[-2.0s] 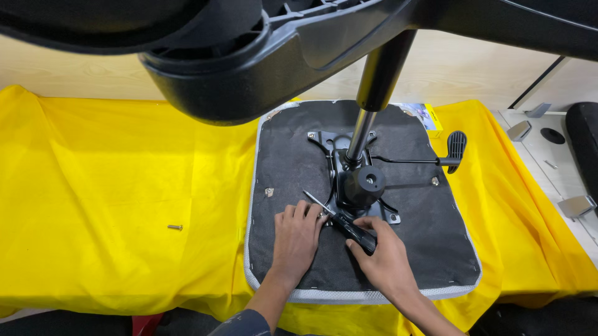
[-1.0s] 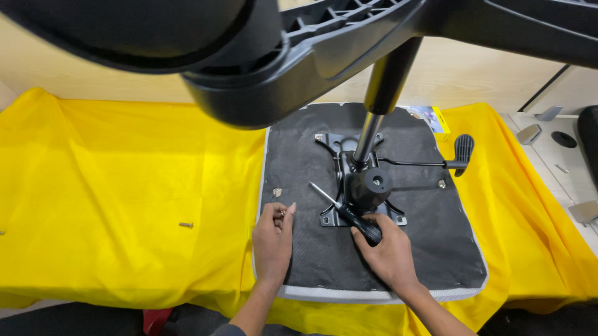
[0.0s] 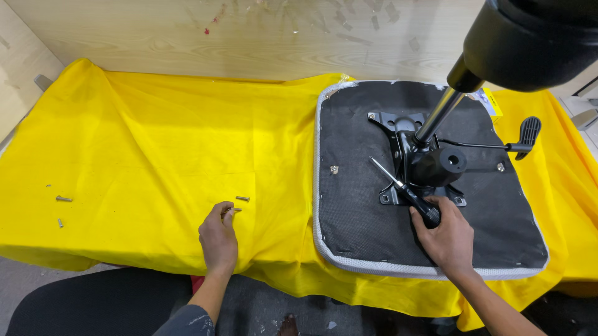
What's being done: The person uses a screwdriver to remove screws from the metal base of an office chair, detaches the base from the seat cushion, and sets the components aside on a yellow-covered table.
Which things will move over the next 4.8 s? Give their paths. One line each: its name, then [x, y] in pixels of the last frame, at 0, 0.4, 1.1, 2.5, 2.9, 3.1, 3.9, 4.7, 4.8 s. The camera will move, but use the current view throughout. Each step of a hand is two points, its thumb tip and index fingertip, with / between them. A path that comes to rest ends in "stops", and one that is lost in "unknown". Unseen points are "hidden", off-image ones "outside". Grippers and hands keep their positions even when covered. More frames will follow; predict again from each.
black-handled screwdriver: [407, 193] [405, 195] [407, 197] [410, 200] [415, 201] [414, 201] [407, 207] [388, 207] [381, 201]
silver screw: [235, 210] [238, 198] [230, 200] [246, 209] [249, 200] stops
left hand: [231, 210]/[230, 205] [232, 205]/[226, 201] [227, 205]/[222, 205] [256, 213]/[251, 210] [347, 213]/[335, 202] [353, 224]/[332, 202] [357, 206]/[337, 187] [362, 203]/[348, 192] [382, 201]/[369, 198]
right hand: [412, 211]/[429, 203] [409, 212]/[426, 204] [412, 214]/[428, 207] [417, 217]/[433, 210] [423, 217]/[437, 211] [424, 218]/[433, 211] [424, 222]/[427, 208] [410, 228]/[413, 219] [400, 224]/[402, 215]

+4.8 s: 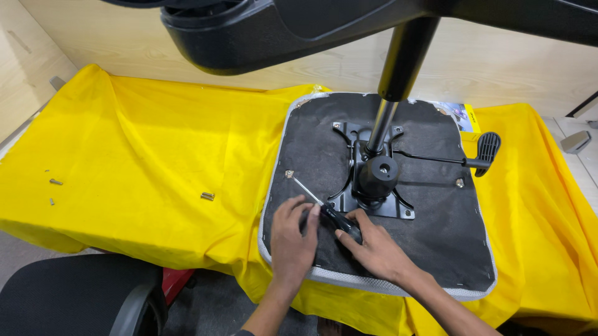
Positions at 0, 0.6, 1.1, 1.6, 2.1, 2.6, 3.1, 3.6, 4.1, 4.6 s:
black-handled screwdriver: [330, 212] [244, 196] [203, 213] [193, 217] stops
left hand: [316, 211]/[309, 207] [248, 199]/[234, 196] [193, 219]/[183, 210] [225, 144]/[181, 83] outside [329, 105]/[309, 84] [413, 89]/[406, 74] [414, 85]/[418, 72] [404, 65]/[403, 56] [401, 63]/[396, 60]
right hand: [339, 235]/[348, 227] [365, 194]/[385, 180] [359, 187]/[402, 182] [355, 193]/[384, 192] [359, 190]/[387, 184] [352, 183]/[396, 178] [351, 183]/[383, 178] [351, 185]/[381, 177] [362, 185]/[386, 173] [367, 190]/[391, 177]

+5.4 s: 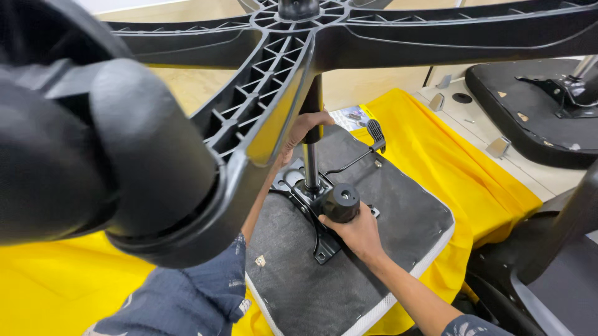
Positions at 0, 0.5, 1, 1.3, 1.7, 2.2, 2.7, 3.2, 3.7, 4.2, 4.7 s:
office chair seat with wheeled base: [327, 210] [303, 226] [307, 223] [310, 222] [308, 222] [308, 217] [298, 220] [304, 220] [278, 200] [282, 207] [283, 203]
left hand: [320, 115]/[319, 99] [278, 145]/[283, 137] [201, 193]/[193, 191] [223, 190]/[208, 181] [238, 184]/[219, 175] [248, 165]/[229, 165] [245, 168]/[225, 171] [240, 174]/[212, 175] [201, 167]/[173, 189] [202, 201]/[168, 221] [202, 199]/[168, 221]
right hand: [322, 220]/[337, 206] [333, 269]/[347, 246] [355, 279]/[413, 287] [375, 266]/[384, 273] [378, 267]/[387, 271] [385, 259]/[394, 280] [376, 261]/[389, 265] [391, 256]/[395, 261] [379, 204]/[382, 210] [370, 181]/[377, 195] [368, 174]/[376, 187]

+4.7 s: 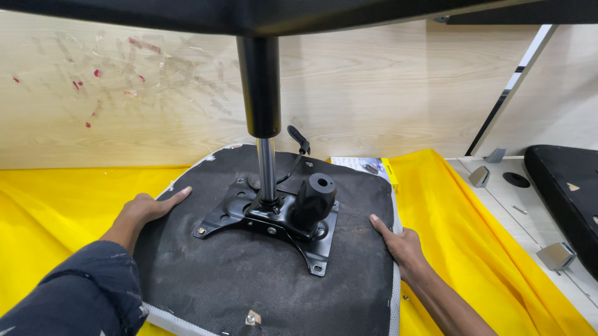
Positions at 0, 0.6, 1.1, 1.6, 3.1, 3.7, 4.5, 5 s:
office chair seat with wheeled base: [273, 226] [280, 230] [279, 229] [274, 226] [276, 232] [277, 233] [278, 242] [265, 246]
left hand: [187, 193]/[151, 207] [202, 209]/[171, 220] [206, 208]/[177, 219] [208, 206]/[185, 221] [211, 194]/[186, 205] [194, 210]/[165, 226] [193, 209]/[175, 220] [173, 229]/[159, 253]
right hand: [373, 221]/[384, 241] [376, 214]/[391, 234] [373, 216]/[389, 234] [374, 221]/[390, 239] [367, 205]/[396, 232] [361, 205]/[391, 227] [364, 213]/[397, 234] [361, 228]/[384, 242]

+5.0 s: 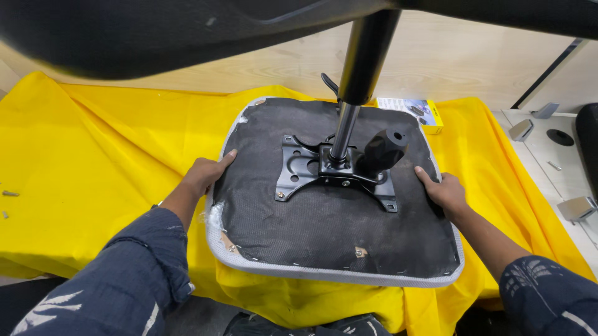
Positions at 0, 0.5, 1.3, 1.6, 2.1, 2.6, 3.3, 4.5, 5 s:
black-handled screwdriver: [162, 211] [162, 211] [138, 219] [191, 203] [302, 205] [353, 193] [341, 188] [331, 176] [322, 176]
office chair seat with wheeled base: [336, 177] [338, 195] stops
left hand: [235, 154]/[220, 174] [157, 199]/[144, 198] [134, 242]/[134, 251] [180, 228]/[189, 227] [265, 208]/[276, 216] [287, 223]/[274, 198] [338, 125]/[319, 107] [304, 241]/[287, 203] [307, 239]/[288, 203]
right hand: [416, 170]/[434, 185] [394, 215]/[407, 198] [347, 231]/[368, 209] [310, 232]/[311, 192] [296, 206]/[290, 184] [343, 185]/[350, 195] [330, 184]/[342, 181] [325, 170]/[355, 146] [316, 172]/[340, 152]

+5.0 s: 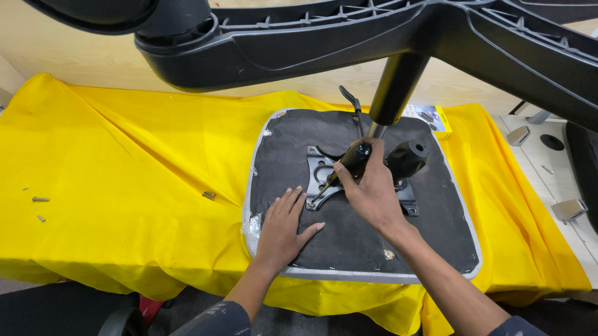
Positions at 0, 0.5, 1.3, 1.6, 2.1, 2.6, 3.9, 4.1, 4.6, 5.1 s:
black-handled screwdriver: [344, 168] [330, 172] [315, 175] [320, 174] [309, 174] [316, 172] stops
right hand: [338, 164]/[359, 146] [327, 179]/[331, 152] [310, 175]/[307, 166] [304, 147]/[335, 151] [305, 169]/[304, 161] [296, 158]/[315, 156] [311, 166]/[326, 154] [309, 157]/[323, 155] [310, 162]/[319, 153] [316, 166]/[320, 159]

